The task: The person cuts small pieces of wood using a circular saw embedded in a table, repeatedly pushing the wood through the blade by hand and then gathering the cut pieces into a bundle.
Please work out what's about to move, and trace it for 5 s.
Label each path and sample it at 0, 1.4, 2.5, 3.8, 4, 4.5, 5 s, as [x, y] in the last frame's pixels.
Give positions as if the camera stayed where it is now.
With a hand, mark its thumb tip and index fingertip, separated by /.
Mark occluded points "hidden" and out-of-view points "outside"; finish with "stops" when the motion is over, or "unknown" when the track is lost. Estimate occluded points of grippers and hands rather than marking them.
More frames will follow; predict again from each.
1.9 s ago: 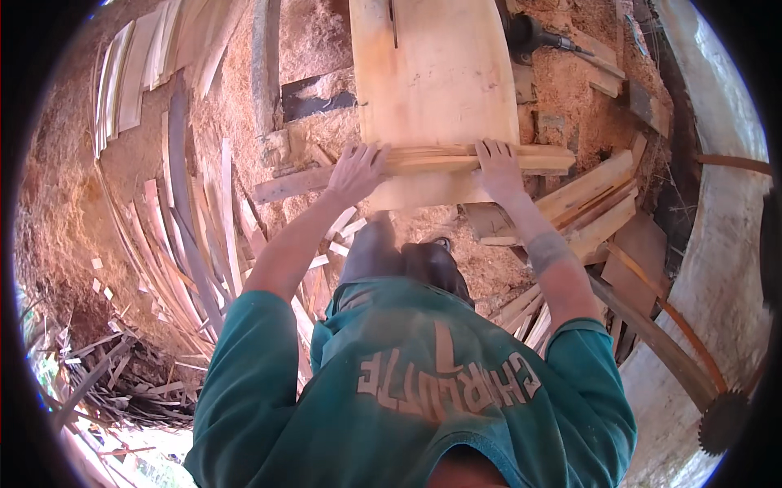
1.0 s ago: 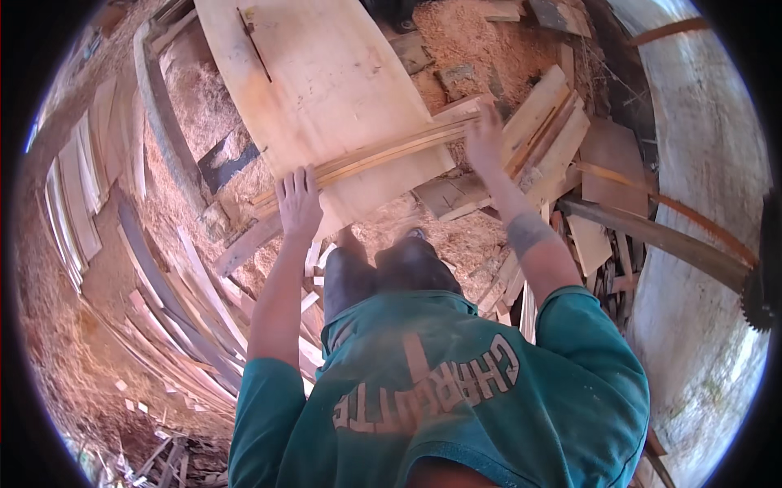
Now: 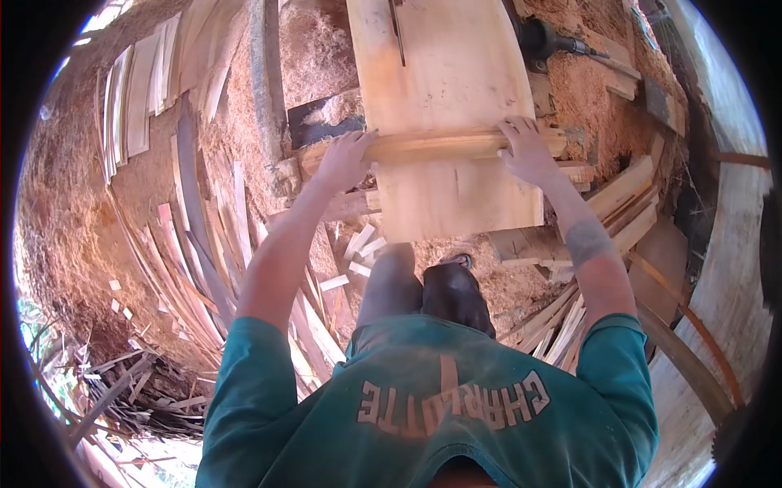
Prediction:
bundle of wooden strips: [434, 145] [433, 70] [435, 66] [430, 53] [430, 50] [429, 44] [427, 35]
left hand: [371, 160]/[373, 132] [360, 92]/[350, 72] [359, 88]/[348, 64] [355, 75]/[347, 51] [355, 72]/[347, 48] [355, 63]/[347, 41] [353, 57]/[345, 34]
right hand: [503, 152]/[501, 123] [470, 80]/[459, 56] [460, 79]/[461, 50] [457, 63]/[456, 40] [457, 61]/[456, 37] [454, 54]/[454, 29] [454, 47]/[452, 23]

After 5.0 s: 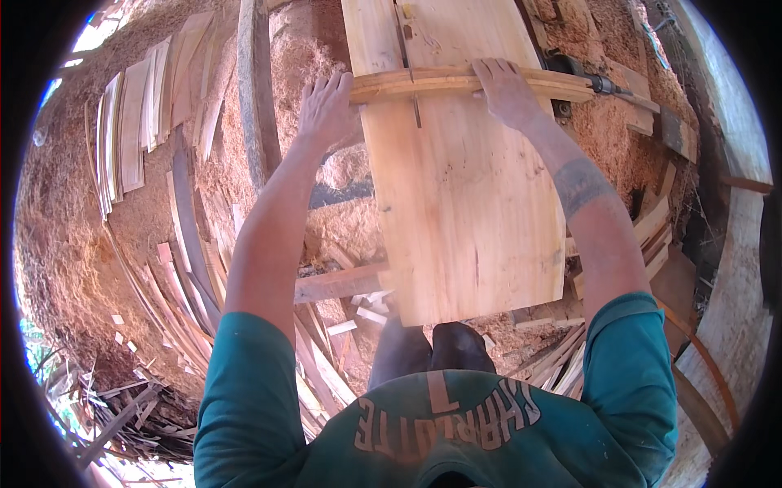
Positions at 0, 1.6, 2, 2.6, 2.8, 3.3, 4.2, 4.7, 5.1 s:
bundle of wooden strips: [446, 81] [468, 259] [462, 261] stops
short bundle of wood pieces: hidden [359, 196] [370, 193] [392, 160] [374, 139] [384, 124] [388, 110] [387, 101] [385, 92]
left hand: [359, 106]/[348, 76] [365, 198]/[368, 182] [396, 218]/[368, 200] [388, 174]/[377, 143] [373, 156]/[354, 129] [384, 138]/[364, 116] [387, 125]/[367, 105] [386, 117]/[367, 95] [385, 108]/[364, 86]
right hand: [476, 93]/[475, 64] [430, 263]/[452, 212] [406, 246]/[417, 204] [421, 179]/[429, 141] [487, 171]/[519, 140] [510, 174]/[538, 151] [514, 176]/[541, 153] stops

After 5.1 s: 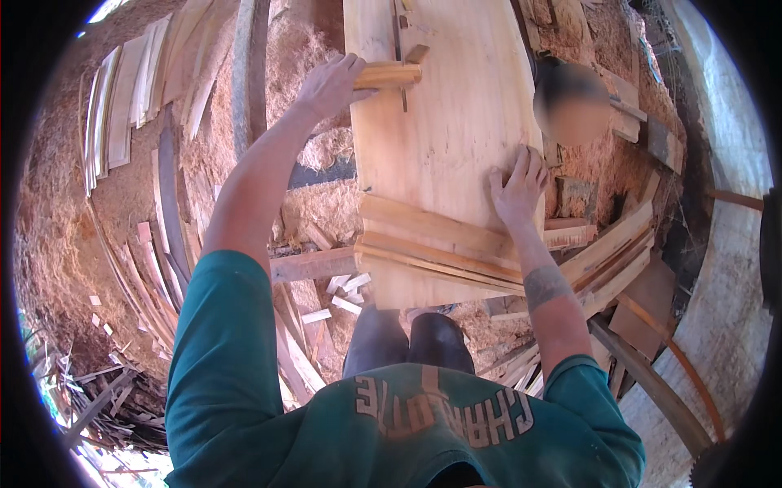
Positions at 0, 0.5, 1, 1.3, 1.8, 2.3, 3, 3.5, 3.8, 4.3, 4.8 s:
bundle of wooden strips: [440, 246] [440, 246] [446, 231] [432, 219] [467, 262] [510, 228] [486, 246] [463, 229] [503, 238] [493, 196] [479, 256]
short bundle of wood pieces: [375, 76] [369, 42] [269, 306] [321, 344] hidden hidden hidden hidden hidden hidden hidden
left hand: [374, 91]/[356, 68] [372, 57]/[356, 37] [270, 304]/[265, 302] [329, 342]/[307, 347] [461, 268]/[465, 238] [488, 252]/[471, 218] [457, 248]/[458, 223] [453, 245]/[455, 223] [501, 239]/[496, 208] [472, 240]/[451, 211] [478, 245]/[454, 216]
right hand: [496, 170]/[524, 146] [499, 170]/[525, 144] [499, 272]/[520, 225] [474, 263]/[490, 208] [507, 290]/[503, 260] [522, 322]/[599, 251] [584, 264]/[633, 231] [490, 252]/[492, 222] [555, 272]/[549, 235] [551, 346]/[613, 287] [513, 329]/[549, 312]

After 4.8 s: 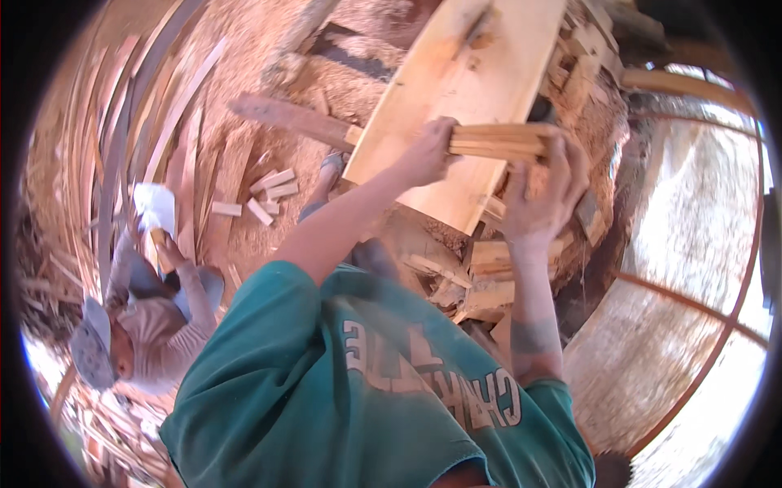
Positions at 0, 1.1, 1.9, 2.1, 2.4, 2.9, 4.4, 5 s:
bundle of wooden strips: [483, 140] [481, 151] [427, 145] [424, 139] [432, 108] [450, 71] [461, 57] [465, 49]
left hand: [457, 159]/[454, 129] [455, 164]/[453, 139] [402, 143]/[418, 127] [381, 127]/[393, 103] [396, 97]/[403, 73] [406, 55]/[419, 34] [418, 40]/[432, 21] [422, 33]/[437, 16]
right hand: [517, 163]/[555, 136] [503, 174]/[558, 156] [446, 166]/[451, 145] [449, 164]/[453, 143] [452, 137]/[460, 117] [473, 98]/[485, 83] [480, 82]/[494, 69] [484, 74]/[498, 62]

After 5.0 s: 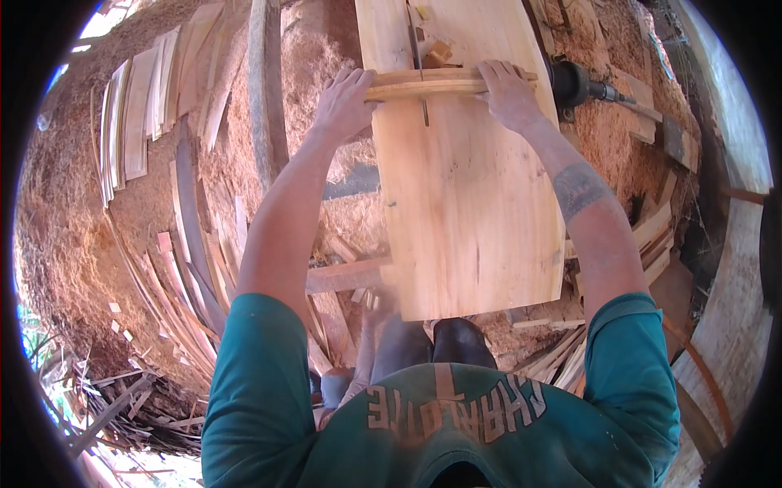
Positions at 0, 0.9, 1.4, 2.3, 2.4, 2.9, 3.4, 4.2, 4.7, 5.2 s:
bundle of wooden strips: [434, 83] [485, 175] [465, 179] [413, 136] [412, 130] [407, 118] [405, 108] [405, 93] [403, 81] [353, 136]
short bundle of wood pieces: hidden [361, 333] [364, 326] [369, 309] [369, 309] [369, 309] hidden hidden hidden hidden
left hand: [376, 103]/[372, 73] [370, 338]/[366, 335] [380, 303]/[370, 295] [380, 153]/[374, 122] [379, 149]/[372, 117] [376, 136]/[368, 108] [375, 125]/[367, 96] [374, 111]/[366, 80] [374, 100]/[367, 77] [347, 163]/[342, 141]
right hand: [478, 93]/[480, 66] [501, 198]/[508, 168] [499, 198]/[499, 169] [462, 148]/[467, 115] [461, 141]/[463, 110] [456, 127]/[459, 101] [454, 116]/[458, 87] [450, 100]/[456, 71] [451, 89]/[456, 64] [508, 120]/[513, 100]

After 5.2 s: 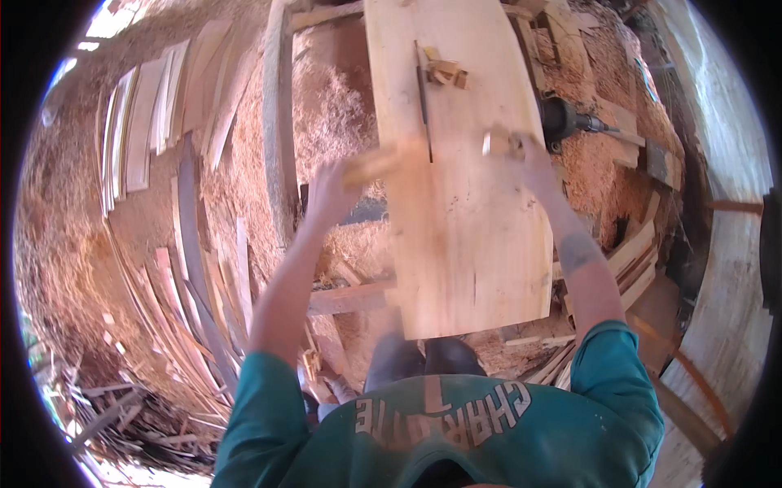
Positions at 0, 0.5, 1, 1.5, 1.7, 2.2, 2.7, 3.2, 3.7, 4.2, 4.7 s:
bundle of wooden strips: [367, 166] [406, 297] [445, 360] [439, 383] [447, 396] [468, 427] [402, 432] [368, 427] hidden hidden hidden
small stack of wood offcuts: [501, 144] [489, 235] [524, 352] [513, 332] [515, 351] hidden hidden hidden hidden hidden hidden
left hand: [361, 191]/[356, 170] [409, 322]/[393, 302] [443, 374]/[436, 361] [441, 394]/[432, 388] [450, 413]/[437, 405] [471, 440]/[456, 426] [420, 440]/[415, 431] [367, 429]/[364, 421] [448, 445]/[443, 445] [465, 473]/[466, 470] outside
right hand: [507, 155]/[512, 137] [488, 249]/[501, 234] [523, 347]/[523, 350] [511, 330]/[505, 336] [512, 350]/[506, 354] [579, 364]/[576, 362] [495, 419]/[494, 410] [539, 373]/[541, 367] [514, 365]/[515, 353] [421, 447]/[422, 433] [417, 484]/[409, 477]

